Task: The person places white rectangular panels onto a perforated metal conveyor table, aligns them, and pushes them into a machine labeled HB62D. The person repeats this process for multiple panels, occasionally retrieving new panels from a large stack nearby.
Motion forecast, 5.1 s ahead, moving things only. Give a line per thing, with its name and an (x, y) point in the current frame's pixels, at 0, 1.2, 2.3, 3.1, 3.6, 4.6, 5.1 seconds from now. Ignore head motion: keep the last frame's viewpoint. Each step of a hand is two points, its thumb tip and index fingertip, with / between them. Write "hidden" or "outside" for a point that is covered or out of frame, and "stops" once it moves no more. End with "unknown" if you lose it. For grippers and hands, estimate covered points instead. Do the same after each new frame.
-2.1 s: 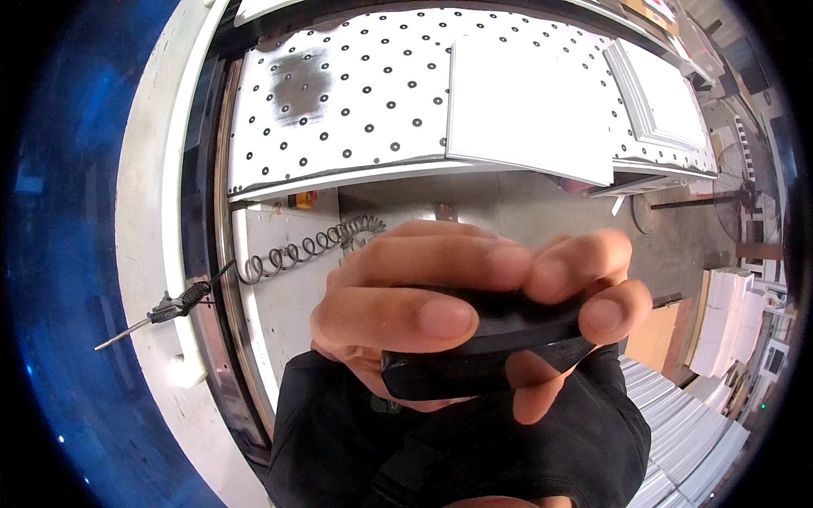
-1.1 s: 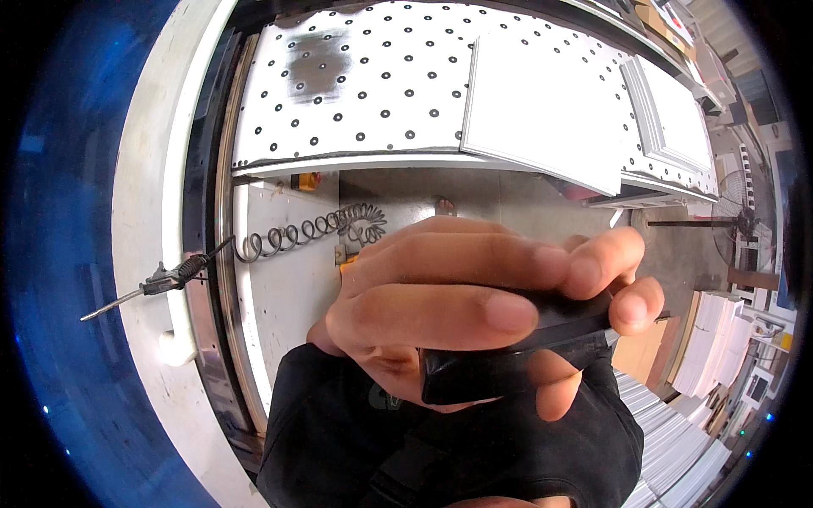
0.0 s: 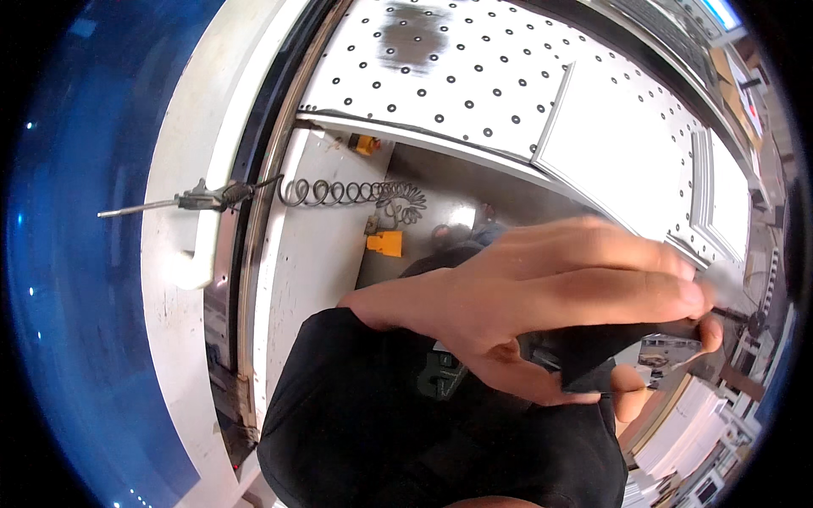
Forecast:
small black device with glossy screen: (616, 349) (640, 297) (643, 296) (638, 298) stops
left hand: (621, 372)/(653, 304) (650, 499)/outside (650, 504)/outside outside outside outside outside
right hand: (653, 393)/(699, 328) (690, 346)/(701, 305) (695, 311)/(686, 274) (704, 290)/(713, 290) (705, 289)/(713, 279) (707, 296)/(714, 270) (703, 308)/(710, 277)

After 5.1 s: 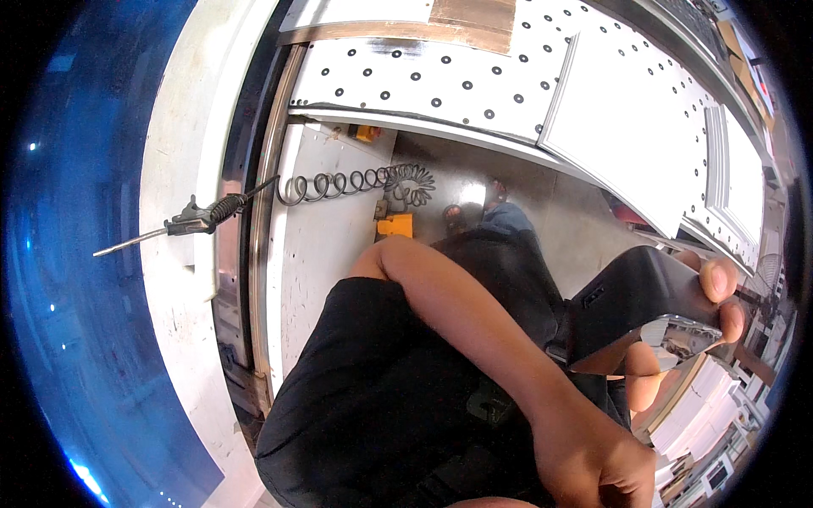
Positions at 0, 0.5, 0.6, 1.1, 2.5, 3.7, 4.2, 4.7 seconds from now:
small black device with glossy screen: (644, 307) (647, 299) (649, 308) (637, 303) (490, 34) outside stops
black air blow gun with coiled hose: (192, 220) (192, 220) (192, 220) (192, 220) (192, 220) (408, 117) (408, 126) (406, 112)
white panel with drilled holes: (362, 11) (362, 11) (362, 11) (362, 11) (362, 11) (362, 11) (362, 11) outside
left hand: outside outside/(522, 507) outside/(520, 507) (510, 477)/(545, 490) (455, 321)/(483, 299) (408, 141)/(405, 117) (428, 133)/(427, 151) (423, 119)/(421, 146)
right hand: (717, 322)/(727, 287) (616, 381)/(721, 305) (604, 390)/(720, 313) (613, 392)/(717, 311) (507, 85)/(512, 13) outside outside (399, 29)/(397, 0)

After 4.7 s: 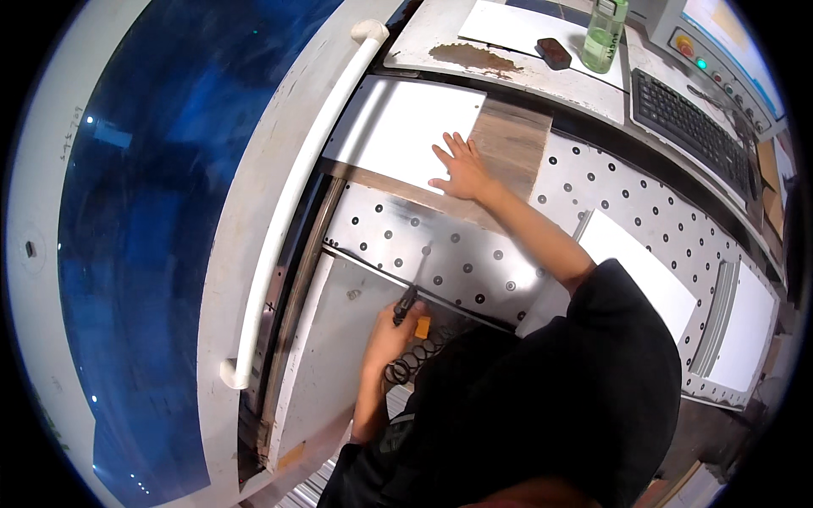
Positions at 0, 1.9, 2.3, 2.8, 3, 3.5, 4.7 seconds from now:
black air blow gun with coiled hose: (405, 302) (455, 200) (443, 282) (309, 297) (224, 354) (240, 366) (240, 366)
white panel with drilled holes: (409, 132) (426, 184) (423, 186) (426, 188) (422, 184) (422, 208) (433, 303)
left hand: (421, 304)/(418, 320) (469, 208)/(457, 227) (457, 297)/(447, 301) (320, 295)/(317, 294) (233, 332)/(232, 331) (293, 378)/(252, 373) (350, 316)/(341, 304)
right hand: (433, 180)/(437, 145) (485, 263)/(477, 207) (485, 261)/(477, 206) (480, 260)/(477, 205) (455, 261)/(455, 209) (469, 282)/(449, 254) (472, 360)/(483, 354)

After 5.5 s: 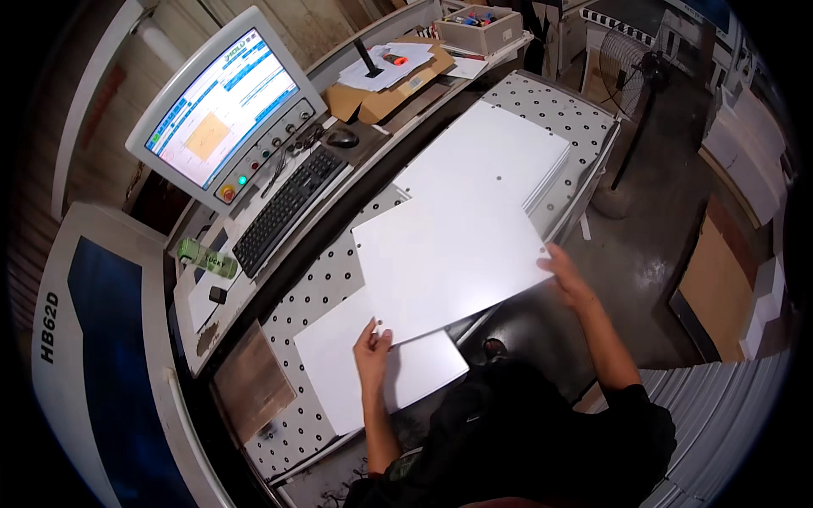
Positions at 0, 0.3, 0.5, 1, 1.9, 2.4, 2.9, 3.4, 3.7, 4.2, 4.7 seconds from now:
white panel with drilled holes: (451, 254) (480, 193) (482, 177) (475, 166) stops
plain white panel: (356, 362) (356, 362) (356, 362) (356, 362) (362, 354) (339, 367) (288, 390) (272, 400) (261, 402) (236, 400) (230, 410)
left hand: (387, 332)/(374, 319) (458, 277)/(429, 260) (476, 255)/(441, 242) (481, 249)/(450, 234) (289, 402)/(267, 410) (273, 420)/(255, 424) (253, 431)/(250, 431) (291, 439)/(280, 450) (289, 430)/(275, 444) (259, 420)/(249, 437) (251, 431)/(240, 444)
right hand: (538, 255)/(532, 246) (546, 206)/(549, 200) (525, 210)/(550, 193) (537, 199)/(550, 183) (435, 320)/(427, 288) (413, 335)/(408, 305) (322, 379)/(317, 350) (315, 428)/(300, 402) (301, 431)/(288, 400) (265, 418)/(253, 391) (254, 427)/(245, 403)

